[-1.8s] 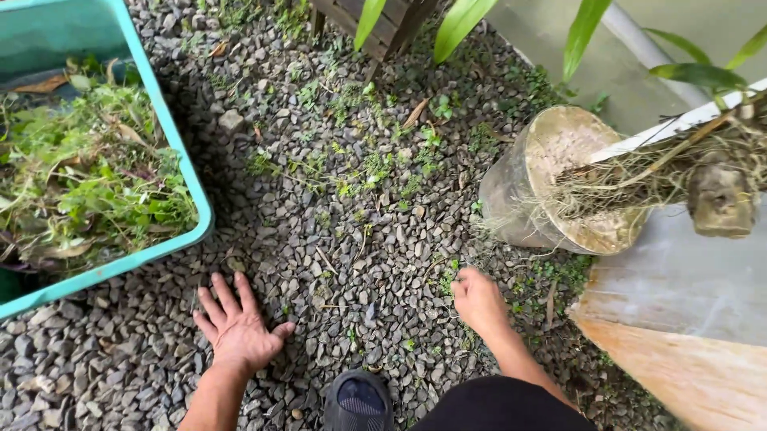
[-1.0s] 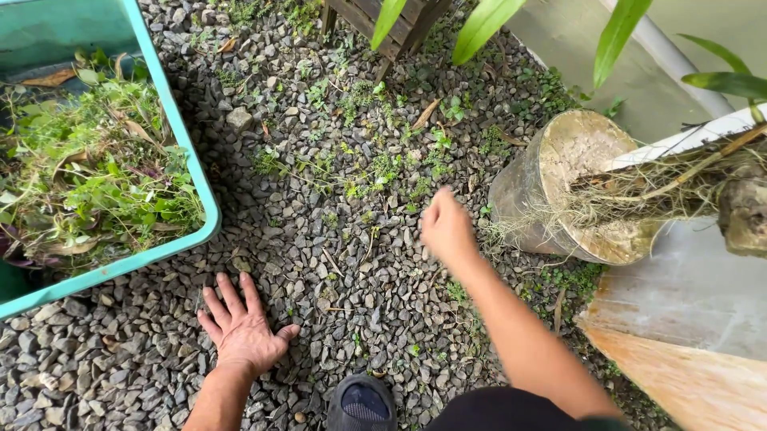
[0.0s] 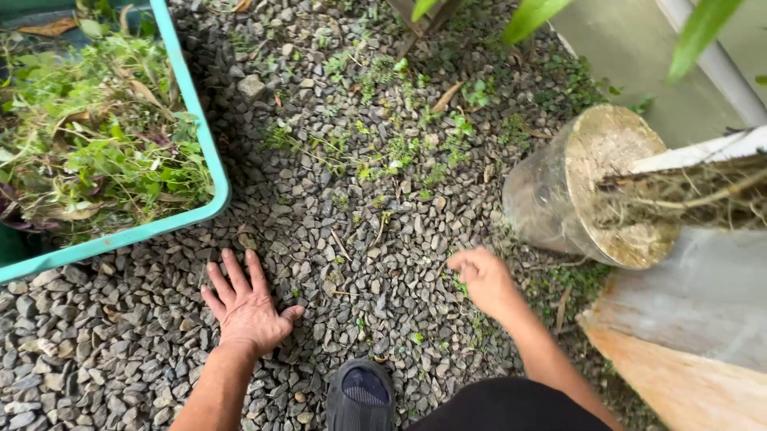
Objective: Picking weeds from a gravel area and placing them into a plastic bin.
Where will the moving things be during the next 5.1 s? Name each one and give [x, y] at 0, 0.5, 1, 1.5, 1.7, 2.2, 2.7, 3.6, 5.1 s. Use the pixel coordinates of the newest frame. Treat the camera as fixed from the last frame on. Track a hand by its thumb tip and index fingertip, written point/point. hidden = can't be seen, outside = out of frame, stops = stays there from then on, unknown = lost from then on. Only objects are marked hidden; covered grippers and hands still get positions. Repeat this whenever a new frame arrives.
bunch of small weeds with a dry leaf: hidden hidden hidden hidden [495, 321] [493, 333] [506, 324] [528, 310] hidden
left hand: [303, 311]/[246, 251] [303, 308]/[249, 246] [268, 296]/[250, 256] [283, 304]/[283, 273] [283, 314]/[288, 282] [278, 317]/[284, 286] [274, 318]/[281, 288] [277, 315]/[284, 289] [228, 299]/[233, 281]
right hand: [467, 263]/[456, 260] [464, 282]/[463, 269] [503, 289]/[503, 284] [492, 329]/[497, 325] [484, 315]/[495, 313] [487, 334]/[486, 333] [527, 340]/[530, 344] [522, 307]/[525, 301] [606, 269]/[616, 269]

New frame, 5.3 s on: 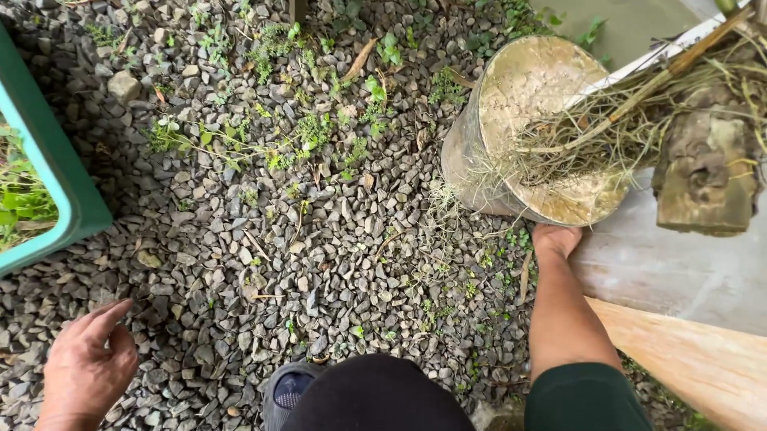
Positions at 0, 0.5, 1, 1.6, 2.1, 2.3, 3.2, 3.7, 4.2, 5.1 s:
bunch of small weeds with a dry leaf: hidden hidden [563, 249] [539, 262] [527, 280] [536, 266] [524, 245] [506, 241] [434, 308] [489, 300]
left hand: [122, 328]/[128, 307] [125, 328]/[131, 311] [121, 329]/[127, 313] [118, 329]/[127, 314] [118, 331]/[125, 316] [117, 333]/[124, 316] [114, 333]/[121, 317] [113, 326]/[121, 312] [103, 317]/[116, 304] [92, 319]/[104, 312]
right hand: [552, 218]/[562, 214] [509, 213]/[523, 208] [555, 251]/[554, 245] [542, 259]/[546, 257] [523, 285]/[534, 276] [535, 269]/[539, 264] [523, 249]/[523, 238] [501, 251]/[510, 245] [430, 315]/[428, 318] [475, 313]/[477, 312]

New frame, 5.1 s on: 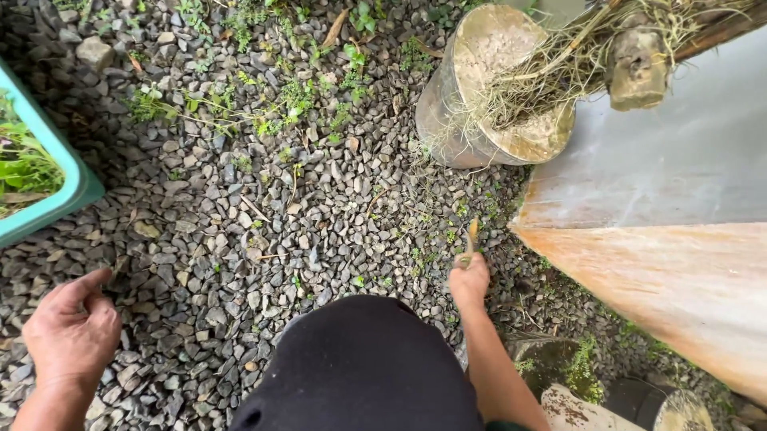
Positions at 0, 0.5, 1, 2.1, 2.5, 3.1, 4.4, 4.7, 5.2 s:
bunch of small weeds with a dry leaf: [469, 245] [381, 227] outside stops
long leafy weed sprig: [198, 111] [198, 111] [198, 111] [198, 111] [198, 111] [198, 111] [198, 111] [172, 104] outside
left hand: [91, 294]/[103, 287] [139, 286]/[143, 258] [126, 285]/[133, 264] unknown
right hand: [456, 261]/[458, 260] [376, 248]/[380, 252] outside unknown

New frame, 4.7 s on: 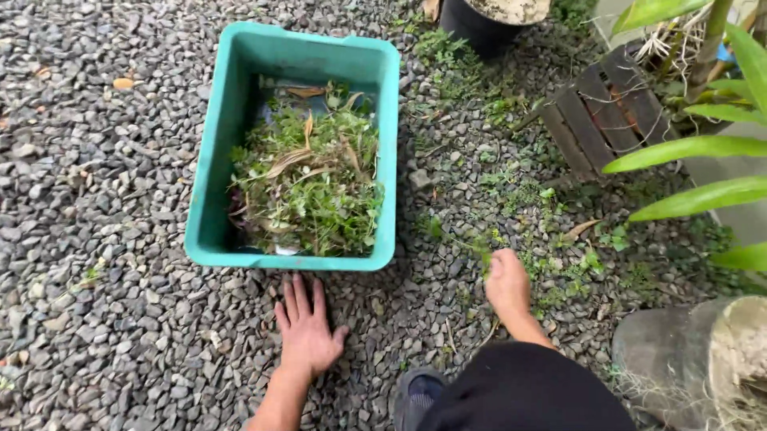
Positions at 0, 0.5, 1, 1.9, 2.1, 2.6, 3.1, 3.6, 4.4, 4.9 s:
long leafy weed sprig: [476, 249] [363, 142] [322, 189] [322, 189] hidden hidden hidden hidden hidden hidden
bunch of green weeds and dry brown leaves: hidden hidden hidden hidden hidden hidden hidden hidden [604, 282] [619, 263]
right hand: [495, 263]/[494, 260] [426, 185]/[423, 158] [467, 304]/[469, 287] [466, 308]/[465, 302] [469, 304]/[467, 299] [450, 365]/[453, 356] [455, 354]/[458, 355] [450, 364]/[452, 365] [560, 296]/[563, 291] [608, 276]/[609, 271]

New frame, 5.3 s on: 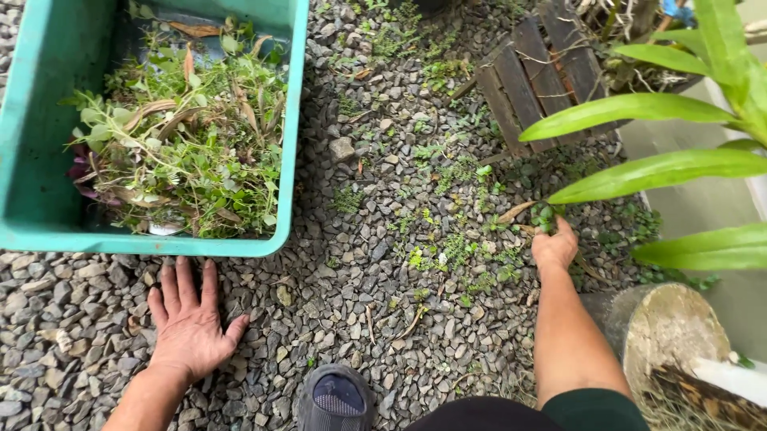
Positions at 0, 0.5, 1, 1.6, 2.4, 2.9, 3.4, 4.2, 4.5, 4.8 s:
bunch of green weeds and dry brown leaves: [544, 219] [540, 207] [525, 201] [528, 231] [560, 259] [543, 226] [530, 218] [416, 185] [150, 152] [150, 152]
right hand: [542, 227]/[555, 220] [537, 217]/[540, 217] [510, 203]/[516, 202] [518, 238]/[528, 237] [561, 263]/[585, 264] [536, 238]/[556, 221] [528, 231]/[536, 225] [384, 193]/[383, 188] [227, 198]/[256, 135] [421, 284]/[433, 268]

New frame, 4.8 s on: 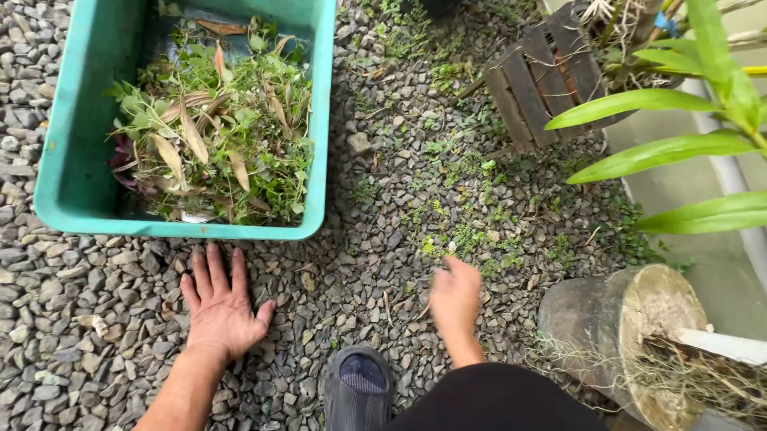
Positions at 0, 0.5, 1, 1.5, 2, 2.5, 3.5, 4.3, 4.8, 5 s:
small tuft of green weeds: hidden hidden hidden hidden hidden [485, 269] [483, 274] [490, 262] [488, 239] [484, 238]
right hand: [440, 271]/[450, 256] [475, 280]/[479, 281] [487, 268]/[496, 262] [530, 275]/[536, 270] [518, 262]/[521, 260] [486, 269]/[491, 262] [479, 277]/[480, 272] [484, 260]/[484, 262] [484, 242]/[490, 234] [485, 243]/[489, 236]

